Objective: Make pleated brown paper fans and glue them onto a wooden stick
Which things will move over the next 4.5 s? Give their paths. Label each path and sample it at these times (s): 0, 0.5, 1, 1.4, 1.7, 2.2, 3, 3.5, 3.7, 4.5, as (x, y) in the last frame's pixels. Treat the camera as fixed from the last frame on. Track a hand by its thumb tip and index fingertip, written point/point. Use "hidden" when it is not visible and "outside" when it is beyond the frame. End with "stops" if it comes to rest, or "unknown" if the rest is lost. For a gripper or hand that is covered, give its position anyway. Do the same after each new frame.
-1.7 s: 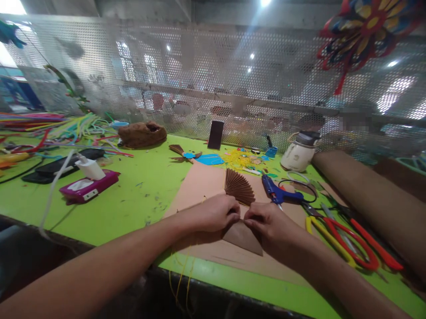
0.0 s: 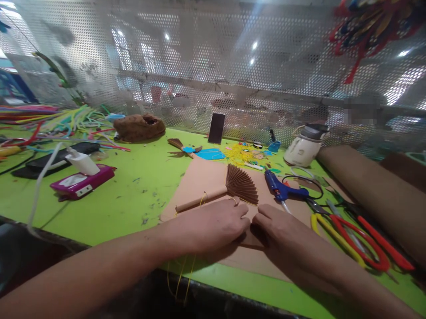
small brown paper sheet: (250, 237) (244, 224) (241, 233) (248, 230) (251, 230) (252, 224) (249, 227) (251, 227) (252, 224) (252, 223)
left hand: (244, 234)/(240, 237) (246, 206)/(247, 222) unknown
right hand: (265, 233)/(262, 239) (261, 220)/(260, 229) (261, 220)/(252, 212) (252, 222)/(254, 227) (254, 223)/(260, 224) (255, 221)/(256, 222) (255, 216)/(259, 226) (259, 217)/(264, 229) (261, 215)/(263, 224) (265, 211)/(268, 219)

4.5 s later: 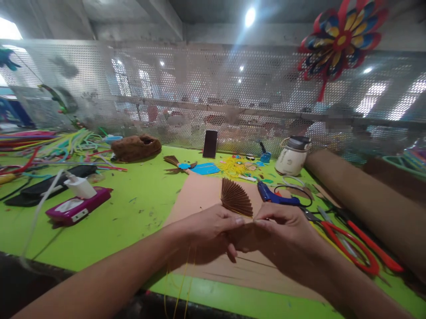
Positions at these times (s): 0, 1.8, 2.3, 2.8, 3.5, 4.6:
small brown paper sheet: (247, 236) (244, 237) (245, 238) (245, 233) (246, 233) (246, 245)
left hand: (248, 224)/(252, 243) (251, 230)/(242, 247) (240, 231)/(234, 236) (245, 228)/(233, 238) (240, 222)/(237, 229) (242, 234)/(237, 239)
right hand: (258, 223)/(262, 231) (248, 231)/(252, 239) (255, 226)/(255, 235) (253, 230)/(252, 235) (255, 228)/(259, 235) (253, 234)/(264, 244)

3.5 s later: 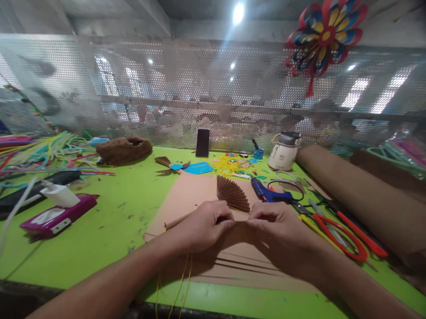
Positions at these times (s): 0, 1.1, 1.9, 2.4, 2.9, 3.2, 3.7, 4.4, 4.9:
small brown paper sheet: (240, 232) (240, 245) (240, 234) (245, 251) (240, 249) (236, 243) (238, 249) (234, 247) (237, 244)
left hand: (234, 221)/(231, 229) (236, 233)/(231, 239) (243, 233)/(246, 246) (245, 227)/(244, 234) (231, 230)/(233, 233) (231, 225)/(234, 228) (236, 230)/(236, 234) (228, 232)/(233, 239) (230, 238)/(227, 243)
right hand: (249, 227)/(252, 234) (246, 234)/(258, 242) (249, 238)/(244, 236) (246, 239)/(250, 247) (244, 233)/(243, 240) (242, 230)/(243, 241) (238, 233)/(237, 239) (242, 242)/(244, 249) (244, 239)/(251, 249)

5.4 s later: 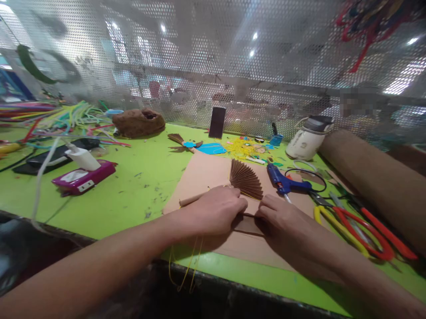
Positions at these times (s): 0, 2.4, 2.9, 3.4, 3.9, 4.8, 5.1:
small brown paper sheet: (248, 225) (257, 214) (257, 212) (256, 212) (256, 216) (260, 216) (260, 213)
left hand: (242, 214)/(237, 218) (260, 210)/(258, 220) (255, 207)/(249, 214) (252, 207)/(250, 216) (258, 207)/(260, 218) (260, 207)/(253, 224) (260, 206)/(260, 221)
right hand: (262, 220)/(263, 229) (265, 205)/(263, 209) (262, 207)/(263, 211) (261, 208)/(264, 214) (263, 206)/(265, 211) (263, 201)/(269, 210) (267, 198)/(272, 207)

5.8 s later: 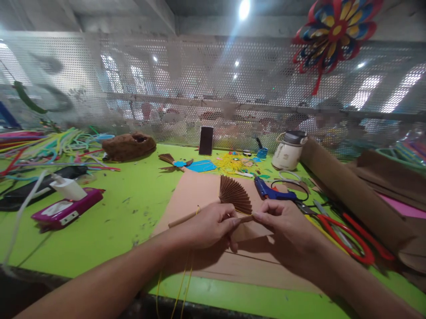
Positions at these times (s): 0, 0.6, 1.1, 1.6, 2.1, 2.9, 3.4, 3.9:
small brown paper sheet: (250, 229) (252, 227) (253, 217) (251, 225) (250, 246) (238, 243) stops
left hand: (244, 220)/(239, 233) (243, 221)/(235, 231) (239, 215)/(236, 220) (252, 238)/(255, 249) (243, 230)/(244, 235) (231, 230)/(233, 235) (230, 231)/(234, 237) (236, 234)/(229, 239)
right hand: (254, 214)/(261, 223) (257, 213)/(268, 222) (267, 199)/(257, 196) (256, 225)/(248, 231) (245, 235)/(243, 241) (244, 230)/(244, 241) (244, 234)/(244, 245) (246, 238)/(246, 247)

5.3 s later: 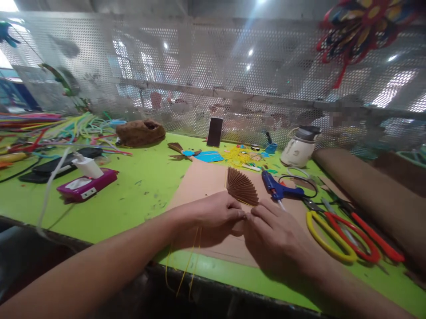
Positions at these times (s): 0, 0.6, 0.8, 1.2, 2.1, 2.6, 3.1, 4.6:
small brown paper sheet: (245, 222) (254, 220) (255, 220) (253, 218) (257, 213) (253, 216) (253, 214) (268, 209)
left hand: (251, 217)/(239, 231) (250, 222)/(247, 233) (246, 225)/(244, 231) (252, 227)/(248, 229) (249, 212)/(248, 221) (249, 216)/(249, 228) (245, 215)/(247, 226) (260, 219)/(259, 229)
right hand: (253, 230)/(252, 237) (261, 217)/(260, 223) (263, 214)/(266, 227) (258, 216)/(259, 224) (256, 219)/(254, 217) (262, 213)/(264, 223) unknown

